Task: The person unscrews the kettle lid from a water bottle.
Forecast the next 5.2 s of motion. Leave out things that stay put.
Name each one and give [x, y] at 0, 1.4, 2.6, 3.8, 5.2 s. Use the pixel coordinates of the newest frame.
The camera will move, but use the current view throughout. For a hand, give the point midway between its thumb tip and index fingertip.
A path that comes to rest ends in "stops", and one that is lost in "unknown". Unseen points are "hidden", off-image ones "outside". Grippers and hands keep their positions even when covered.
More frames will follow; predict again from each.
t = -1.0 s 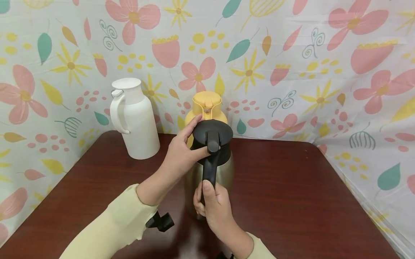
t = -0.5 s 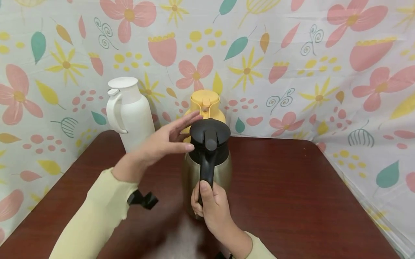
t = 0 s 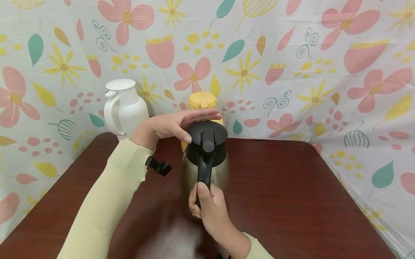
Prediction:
left hand: [214, 126] [213, 125] [220, 132] [213, 125] [212, 125]

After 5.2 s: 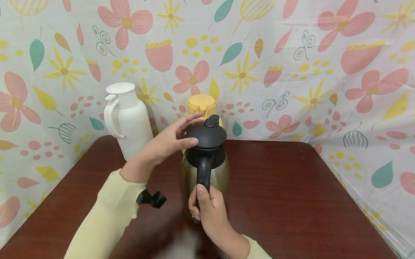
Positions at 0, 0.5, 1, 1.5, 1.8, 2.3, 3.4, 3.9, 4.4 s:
left hand: [211, 126] [216, 129] [213, 128] [209, 125] [200, 121] [213, 125] [216, 133] [217, 131] [216, 135]

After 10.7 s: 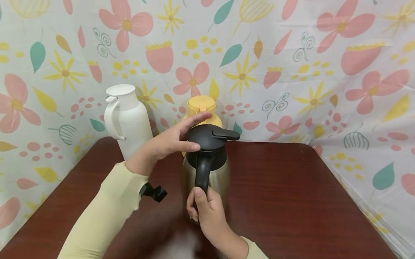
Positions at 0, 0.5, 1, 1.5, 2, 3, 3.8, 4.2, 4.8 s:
left hand: [216, 128] [219, 131] [219, 132] [219, 133] [221, 136] [222, 134] [212, 129] [219, 134] [216, 135]

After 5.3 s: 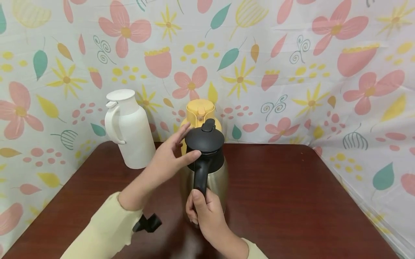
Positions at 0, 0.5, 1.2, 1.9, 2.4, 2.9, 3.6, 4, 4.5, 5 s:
left hand: [205, 134] [208, 127] [206, 132] [210, 132] [214, 138] [211, 139] [210, 138] [211, 138] [210, 136] [215, 136]

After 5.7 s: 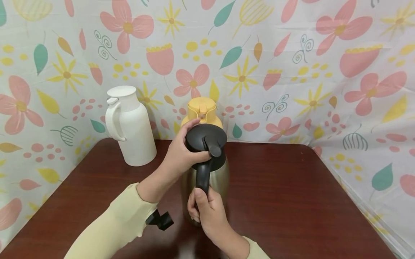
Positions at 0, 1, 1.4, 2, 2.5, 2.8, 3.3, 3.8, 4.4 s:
black kettle lid with grey stopper: [206, 138] [206, 137] [203, 135] [198, 131] [194, 131] [191, 128] [173, 127] [157, 149] [156, 187]
left hand: [213, 135] [211, 136] [210, 134] [206, 129] [202, 128] [196, 124] [180, 122] [161, 140] [160, 181]

